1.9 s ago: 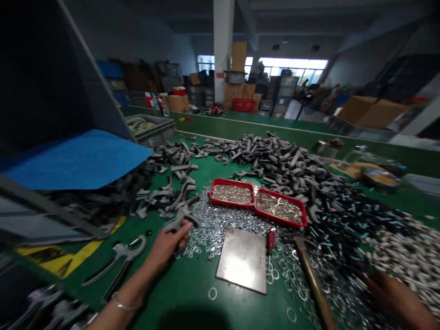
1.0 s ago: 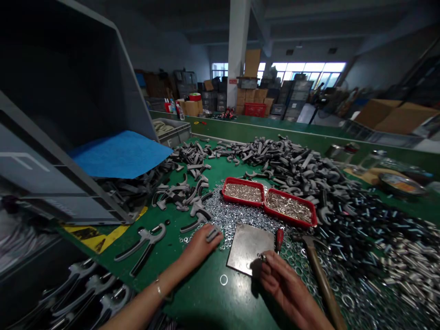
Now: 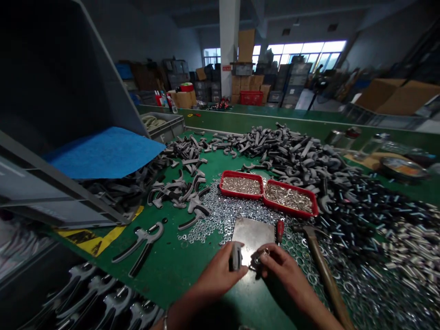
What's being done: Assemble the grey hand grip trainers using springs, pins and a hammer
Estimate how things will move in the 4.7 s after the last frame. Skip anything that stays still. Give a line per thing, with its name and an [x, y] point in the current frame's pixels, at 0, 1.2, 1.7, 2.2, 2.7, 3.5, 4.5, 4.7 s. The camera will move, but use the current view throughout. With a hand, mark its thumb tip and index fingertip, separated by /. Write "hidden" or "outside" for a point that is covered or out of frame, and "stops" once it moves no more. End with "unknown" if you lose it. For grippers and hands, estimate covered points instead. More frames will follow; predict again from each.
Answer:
grey grip handle with short angled head: [236, 257] [200, 249] [234, 250] [246, 250] [246, 237] [251, 244] [254, 255] [247, 252]
steel coil spring: [261, 256] [198, 232] [231, 239] [242, 237] [240, 227] [245, 230] [252, 243] [243, 238]
thin metal ring: hidden [224, 275] [242, 248] [253, 254] hidden hidden hidden hidden
adjusting screw with black knob: hidden hidden hidden hidden hidden [275, 256] [263, 259] [258, 259]
left hand: [245, 264]/[244, 251] [200, 238]/[204, 244] [234, 240]/[237, 245] [250, 243]/[250, 241] [257, 231]/[256, 238] [259, 232]/[260, 241] [260, 249]/[260, 251] [251, 244]/[251, 251]
right hand: [262, 255]/[259, 255] [232, 280]/[228, 279] [252, 249]/[245, 247] [256, 261]/[252, 255] [338, 249]/[334, 247] [288, 271]/[284, 259] [267, 253]/[260, 286] [254, 271]/[259, 268]

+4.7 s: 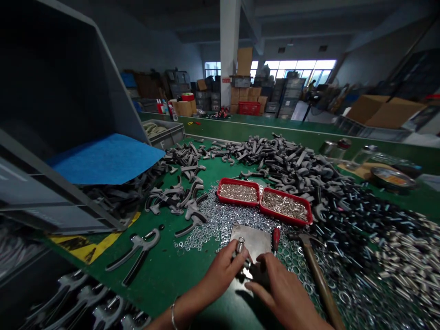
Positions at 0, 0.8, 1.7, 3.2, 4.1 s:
grey grip handle with short angled head: [243, 259] [242, 261] [245, 257] [245, 246] [249, 247]
wooden-handled hammer: [317, 273] [317, 273] [317, 273] hidden [306, 262]
steel coil spring: [240, 246] [240, 248] [244, 242] [258, 242] [260, 242]
adjusting screw with black knob: [254, 267] [251, 266] [254, 259] stops
left hand: [247, 251]/[247, 258] [247, 252]/[244, 258] [249, 244]/[251, 245] [279, 204]/[276, 199] [252, 233]/[248, 238]
right hand: [250, 278]/[255, 275] [252, 262]/[247, 284] [253, 262]/[254, 271] unknown

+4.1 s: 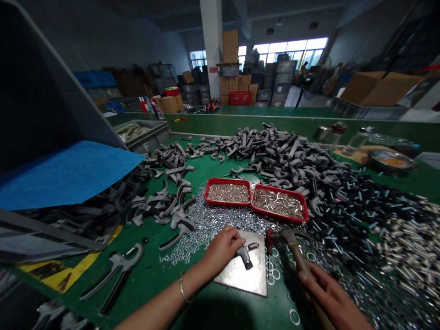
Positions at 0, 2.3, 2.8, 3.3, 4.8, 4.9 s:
grey grip handle with short angled head: [241, 253] hidden [283, 279] [272, 296] hidden hidden
grey grip handle with hooked head: hidden hidden [244, 246] [250, 254] [247, 306] [252, 307]
steel coil spring: [253, 246] hidden hidden hidden [269, 309] [272, 317]
adjusting screw with black knob: [248, 264] hidden hidden [269, 269] hidden hidden
left hand: [243, 239]/[239, 246] [251, 171]/[249, 167] [240, 229]/[249, 233] [238, 276]/[246, 256] outside/[248, 310] outside/[253, 310]

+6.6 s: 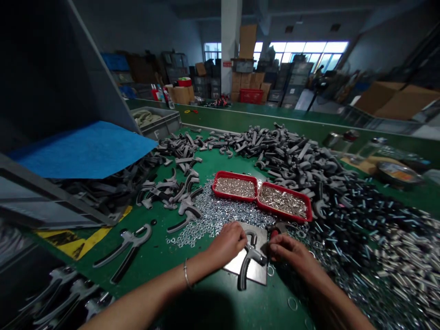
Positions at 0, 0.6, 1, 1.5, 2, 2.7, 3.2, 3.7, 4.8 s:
grey grip handle with short angled head: [250, 256] [254, 254] [253, 255] [253, 257] [251, 253] [239, 240] [240, 244] [237, 248] [236, 248]
grey grip handle with hooked head: [248, 239] [247, 234] [248, 233] [254, 238] [257, 242] [254, 253] [255, 253] [251, 256] [251, 267]
wooden-handled hammer: [297, 258] [297, 258] [297, 258] [301, 250] [291, 255] [336, 275] [285, 239] stops
red-handled awl: [274, 236] [274, 236] [274, 236] [274, 236] [274, 236] [274, 236] [278, 249] [309, 229] [250, 226]
steel coil spring: [253, 240] [253, 240] [255, 242] [257, 245] [255, 241] [249, 232] [245, 232] [244, 234] hidden
left hand: [244, 239]/[245, 242] [260, 273]/[253, 247] [250, 267]/[253, 245] [245, 262]/[256, 246] [245, 263]/[246, 234] [236, 247]/[239, 234] [241, 258]/[243, 239] stops
right hand: [273, 244]/[271, 246] [260, 229]/[261, 234] [261, 236]/[258, 237] [297, 254]/[300, 252] [291, 272]/[280, 254] [293, 232]/[289, 230] [279, 253]/[282, 255] [303, 235]/[294, 238] [245, 231]/[250, 228]

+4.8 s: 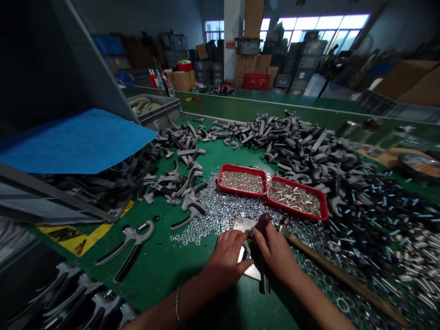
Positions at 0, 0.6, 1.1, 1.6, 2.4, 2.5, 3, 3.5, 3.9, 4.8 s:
grey grip handle with hooked head: [263, 272] [263, 259] [265, 253] [265, 253] [266, 261] [266, 260] [265, 258] stops
red-handled awl: [261, 226] [317, 219] hidden hidden hidden hidden hidden [299, 236] stops
left hand: [249, 260]/[251, 240] [250, 238]/[251, 224] [239, 181]/[237, 177] [234, 183]/[237, 182] [251, 242]/[251, 245] [255, 242]/[252, 245] [255, 245]/[253, 246] [249, 242]/[253, 237] [235, 180]/[233, 176] [228, 209]/[229, 209]
right hand: [255, 232]/[261, 229] [315, 229]/[319, 232] [256, 186]/[258, 189] [250, 187]/[252, 184] [250, 182]/[252, 176] [252, 183]/[254, 178] [249, 181]/[250, 177] [266, 189]/[267, 193] [275, 276]/[278, 281] [261, 246]/[262, 249]

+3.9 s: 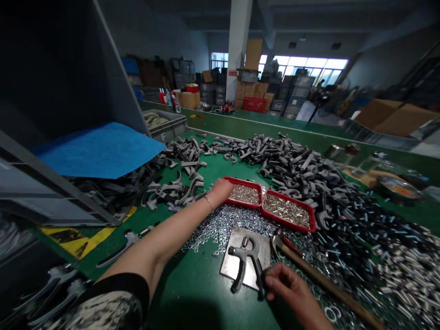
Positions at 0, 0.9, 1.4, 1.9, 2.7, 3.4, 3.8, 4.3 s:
wooden-handled hammer: [313, 273] [313, 273] [313, 273] [313, 273] [301, 260] [275, 265] [280, 267] [296, 270]
left hand: [234, 190]/[232, 187] [227, 216]/[228, 216] [226, 249]/[224, 249] [227, 258]/[224, 260] [222, 259]/[222, 257] [229, 242]/[230, 245] [245, 232]/[246, 237] [247, 231]/[248, 235]
right hand: [268, 277]/[270, 283] [256, 251]/[257, 255] [251, 251]/[252, 256] [250, 253]/[247, 255] [303, 267]/[298, 257] [280, 279]/[275, 275] [280, 275]/[277, 276] [290, 267]/[285, 273]

